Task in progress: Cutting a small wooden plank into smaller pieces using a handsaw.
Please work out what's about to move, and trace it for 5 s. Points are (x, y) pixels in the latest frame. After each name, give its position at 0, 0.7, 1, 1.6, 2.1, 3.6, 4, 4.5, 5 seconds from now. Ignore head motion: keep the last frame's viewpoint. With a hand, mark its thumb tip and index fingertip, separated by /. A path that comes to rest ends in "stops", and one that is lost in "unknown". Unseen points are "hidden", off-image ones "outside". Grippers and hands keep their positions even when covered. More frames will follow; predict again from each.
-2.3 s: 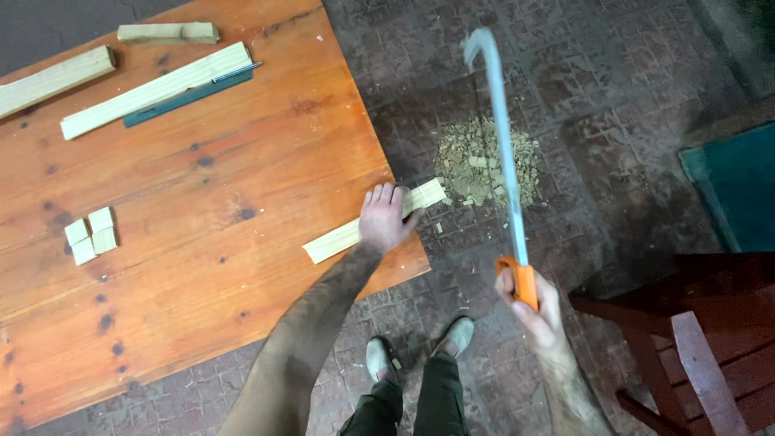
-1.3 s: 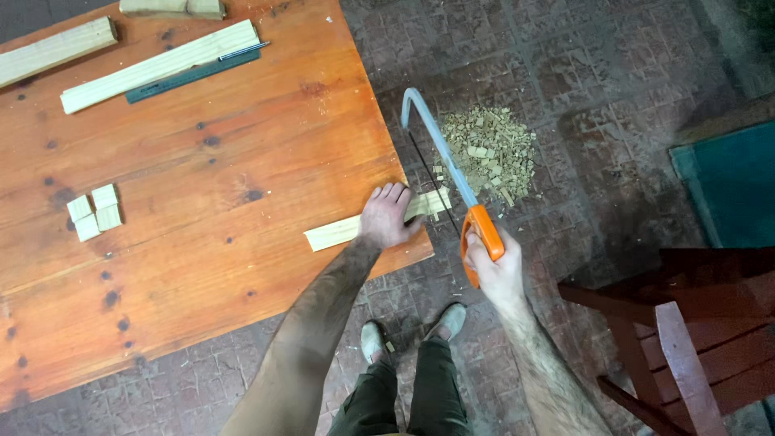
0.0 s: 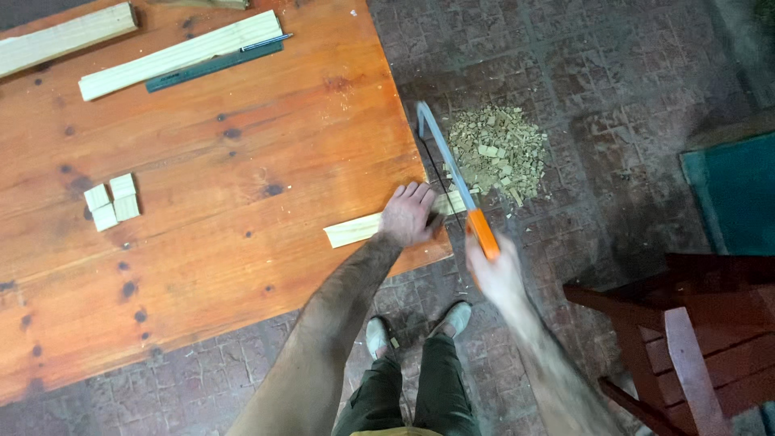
hacksaw with orange handle: (458, 182) (452, 164) (462, 180) (451, 166) (459, 171) (472, 190) (471, 193) (457, 163) (454, 157)
right hand: (465, 240)/(467, 259) (454, 193)/(456, 200) (473, 223)/(476, 236) (454, 206)/(456, 214) (462, 214)/(472, 220) (493, 251)/(495, 244) (485, 261)/(482, 280) (464, 218)/(466, 218) (459, 208)/(462, 205)

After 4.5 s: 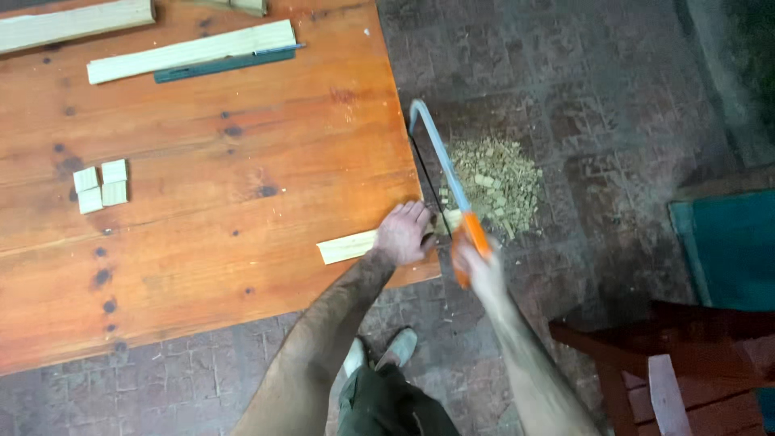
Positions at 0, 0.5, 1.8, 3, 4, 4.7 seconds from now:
hacksaw with orange handle: (453, 187) (451, 181) (467, 212) (477, 226) (532, 196) (527, 221)
left hand: (435, 241)/(425, 221) (435, 239)/(425, 221) (436, 237)/(424, 221) (433, 235)/(425, 217) (437, 233)/(424, 213) (422, 213)/(416, 210)
right hand: (455, 242)/(457, 242) (452, 231)/(454, 229) (486, 270)/(483, 270) (490, 287)/(494, 289) (559, 297)/(555, 311) (540, 299)/(541, 313)

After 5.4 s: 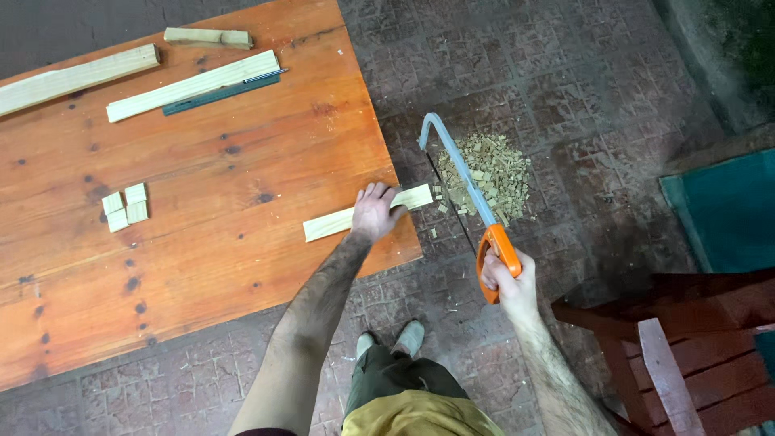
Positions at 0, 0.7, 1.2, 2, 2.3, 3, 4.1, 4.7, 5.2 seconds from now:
hacksaw with orange handle: (472, 199) (464, 192) (452, 173) (429, 161) (423, 158) (420, 161) (418, 166) stops
right hand: (488, 256)/(490, 266) (479, 252)/(482, 265) (472, 247)/(460, 254) (450, 221)/(434, 235) (444, 226)/(429, 241) (444, 231)/(435, 248) (440, 218)/(434, 239) (431, 221)/(425, 242) (434, 219)/(428, 242)

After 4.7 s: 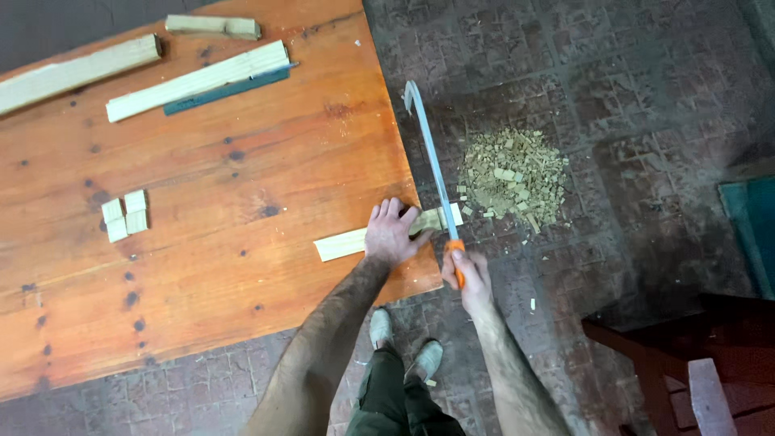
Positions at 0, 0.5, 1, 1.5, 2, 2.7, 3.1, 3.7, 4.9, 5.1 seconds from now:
hacksaw with orange handle: (438, 183) (439, 184) (439, 183) (440, 195) (437, 194) (443, 192) (444, 200) (444, 194) (451, 220) (446, 189)
right hand: (456, 252)/(448, 274) (460, 249)/(451, 274) (456, 245)/(448, 273) (457, 259)/(450, 284) (453, 263)/(446, 287) (463, 249)/(457, 279) (467, 252)/(460, 289) (460, 241)/(451, 274) (472, 274)/(461, 310) (462, 238)/(454, 279)

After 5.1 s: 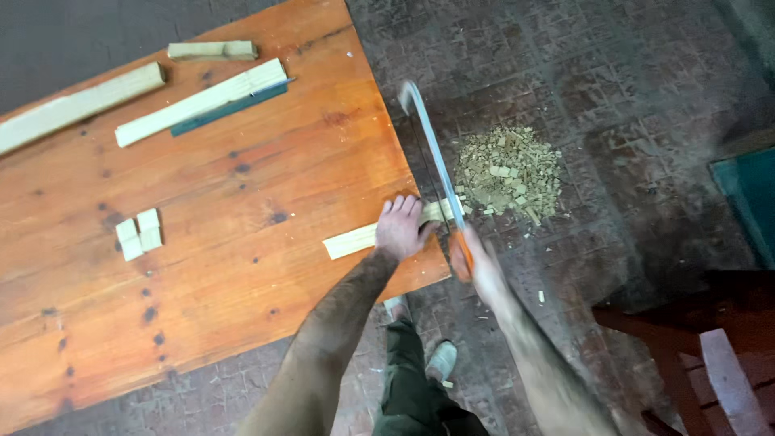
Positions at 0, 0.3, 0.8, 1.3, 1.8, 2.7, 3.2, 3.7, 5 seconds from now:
hacksaw with orange handle: (446, 179) (443, 176) (448, 197) (452, 213) (441, 180) (452, 217) (442, 190) (459, 215) (451, 230)
right hand: (465, 224)/(461, 264) (467, 225)/(458, 260) (472, 265)/(466, 292) (481, 281)/(471, 308) (469, 250)/(457, 280) (482, 280)/(474, 310) (472, 254)/(462, 287) (481, 279)/(473, 301) (480, 296)/(478, 321)

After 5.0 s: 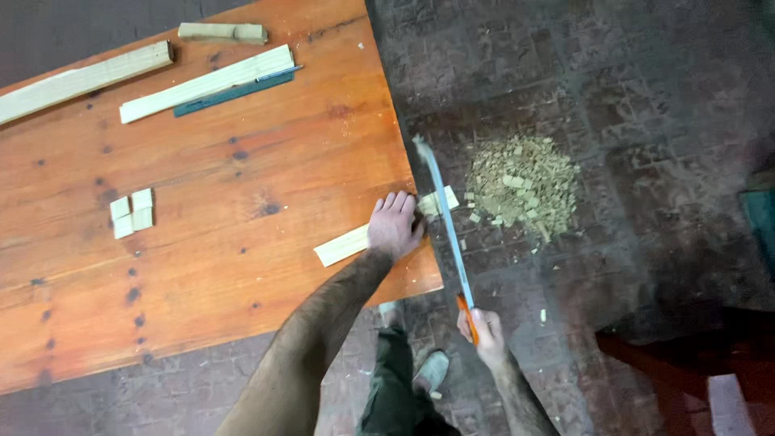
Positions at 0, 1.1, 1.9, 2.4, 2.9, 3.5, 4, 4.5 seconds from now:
hacksaw with orange handle: (452, 237) (456, 223) (473, 230) (467, 233) (467, 224) (470, 245) (478, 252) (465, 209)
small pale wooden plank: (386, 226) (385, 226) (403, 258) (404, 259) (404, 260) (404, 261) (403, 257) (401, 256)
left hand: (424, 221)/(411, 210) (426, 217)/(413, 206) (451, 262)/(434, 247) (453, 265)/(434, 248) (453, 260)/(433, 246) (449, 263)/(432, 248) (447, 257)/(432, 242) (447, 255)/(431, 240)
right hand: (475, 311)/(470, 337) (485, 292)/(480, 322) (494, 310)/(481, 337) (488, 317)/(474, 349) (491, 306)/(479, 339) (490, 318)/(478, 356) (501, 319)/(488, 354) (487, 282)/(471, 319)

